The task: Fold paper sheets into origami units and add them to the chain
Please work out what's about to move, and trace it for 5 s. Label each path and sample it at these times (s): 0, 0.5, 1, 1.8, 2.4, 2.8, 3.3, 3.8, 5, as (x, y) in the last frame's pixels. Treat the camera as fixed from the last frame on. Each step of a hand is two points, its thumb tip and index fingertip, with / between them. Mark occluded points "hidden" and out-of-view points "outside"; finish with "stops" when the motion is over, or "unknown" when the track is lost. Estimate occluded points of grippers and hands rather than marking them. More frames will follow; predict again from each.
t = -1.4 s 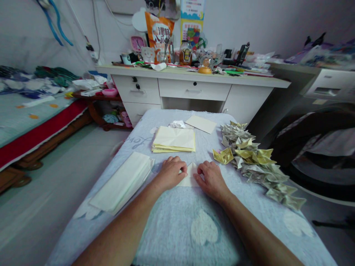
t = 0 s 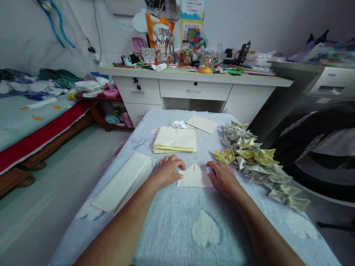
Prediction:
cream folded origami paper: (194, 177) (193, 177) (194, 176) (204, 164) (201, 165) (199, 167) (199, 171) (196, 172) (195, 178)
left hand: (180, 177)/(184, 170) (186, 175)/(187, 168) (188, 174)/(191, 168) (196, 169)/(192, 163) (194, 172)/(196, 153) (195, 172)/(200, 160) (191, 173)/(196, 171) (195, 174)/(193, 172) (189, 179)/(192, 176)
right hand: (211, 174)/(207, 167) (203, 174)/(204, 170) (203, 172)/(204, 164) (203, 167)/(201, 164) (207, 170)/(206, 172) (206, 172)/(205, 173) (207, 174)/(204, 171) (209, 175)/(202, 171) (204, 179)/(200, 177)

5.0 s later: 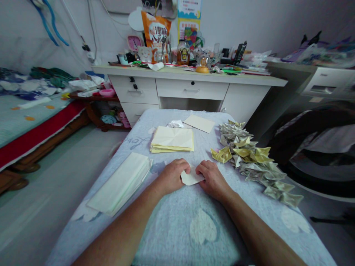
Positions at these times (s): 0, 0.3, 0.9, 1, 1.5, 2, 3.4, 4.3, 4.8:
left hand: (187, 178)/(189, 176) (186, 179)/(189, 176) (191, 192)/(189, 182) (191, 194)/(190, 182) (188, 183)/(192, 180) (188, 179)/(189, 181) (186, 178)/(185, 174) (185, 181)/(183, 180) (182, 177)/(178, 180)
right hand: (202, 177)/(197, 176) (201, 181)/(190, 173) (199, 182)/(190, 176) (199, 182)/(190, 177) (198, 181)/(192, 177) (197, 180)/(193, 179) (201, 170)/(202, 175) (206, 174)/(205, 176) (205, 171)/(207, 175)

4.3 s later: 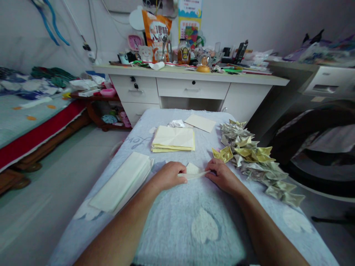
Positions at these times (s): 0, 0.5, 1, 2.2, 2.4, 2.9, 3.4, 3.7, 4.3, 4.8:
left hand: (186, 180)/(184, 180) (184, 177)/(179, 180) (182, 176)/(177, 179) (186, 177)/(184, 179) (185, 178)/(183, 179) (183, 180)/(181, 177) (178, 180)/(179, 177) (177, 180)/(180, 176) (186, 180)/(187, 172) (187, 168)/(189, 169)
right hand: (207, 174)/(206, 175) (207, 170)/(208, 175) (206, 170)/(208, 174) (197, 175)/(195, 176) (188, 174)/(193, 173) (190, 175)/(194, 167) (205, 172)/(201, 159) (209, 172)/(201, 158) (197, 177)/(192, 171) (196, 169)/(193, 169)

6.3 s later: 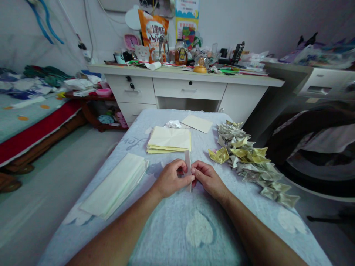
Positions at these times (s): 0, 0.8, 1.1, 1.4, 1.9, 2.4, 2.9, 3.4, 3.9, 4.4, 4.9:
cream folded origami paper: (188, 169) (193, 170) (192, 169) (194, 168) (193, 171) (193, 172) (196, 174) (196, 179) (198, 179) (195, 180) (194, 180)
left hand: (193, 177)/(186, 174) (189, 178)/(189, 175) (192, 180)/(191, 159) (186, 180)/(187, 151) (189, 171)/(194, 159) (190, 171)/(196, 160) (192, 173)/(199, 161) (192, 165)/(193, 169) (192, 167)/(192, 170) (190, 168)/(188, 172) (193, 169)/(189, 172)
right hand: (191, 169)/(190, 173) (192, 176)/(189, 168) (189, 171)/(189, 170) (191, 173)/(191, 175) (195, 174)/(190, 169) (198, 173)/(193, 162) (199, 170)/(194, 165) (192, 175)/(187, 170) (193, 174)/(191, 171) (193, 177)/(191, 171) (193, 179)/(192, 174)

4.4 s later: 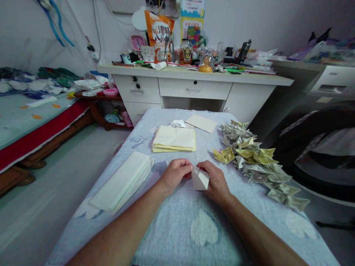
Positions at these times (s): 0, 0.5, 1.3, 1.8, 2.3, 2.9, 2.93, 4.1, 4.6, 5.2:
cream folded origami paper: (200, 180) (200, 180) (194, 177) (195, 172) (197, 169) stops
left hand: (195, 167)/(193, 171) (199, 168)/(194, 171) (196, 167)/(191, 162) (193, 168)/(191, 158) (194, 175)/(194, 168) (193, 177)/(193, 173) (193, 177)/(193, 173) (192, 178)/(195, 176) (191, 177)/(193, 177) (192, 178)/(194, 179)
right hand: (198, 177)/(196, 170) (198, 178)/(197, 173) (196, 172)/(195, 168) (199, 167)/(199, 160) (199, 167)/(201, 159) (198, 169)/(199, 159) (198, 169)/(199, 159) (195, 175)/(196, 159) stops

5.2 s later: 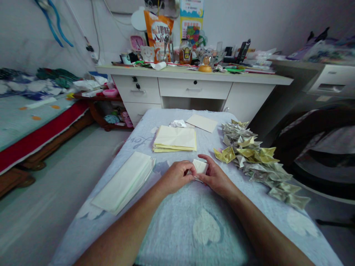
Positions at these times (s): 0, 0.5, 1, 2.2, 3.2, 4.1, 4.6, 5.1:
cream folded origami paper: (199, 169) (200, 172) (194, 165) (197, 169) (199, 177) stops
left hand: (194, 178)/(196, 179) (195, 178)/(196, 179) (192, 169)/(191, 155) (196, 167)/(196, 170) (198, 177)/(193, 180) (199, 179)/(196, 174) (198, 176)/(196, 174) (197, 176)/(194, 176)
right hand: (195, 175)/(197, 157) (193, 179)/(197, 157) (198, 174)/(197, 158) (199, 168)/(197, 169) (199, 168)/(202, 173) (200, 168)/(200, 174) (196, 170)/(199, 173) (196, 171)/(198, 174)

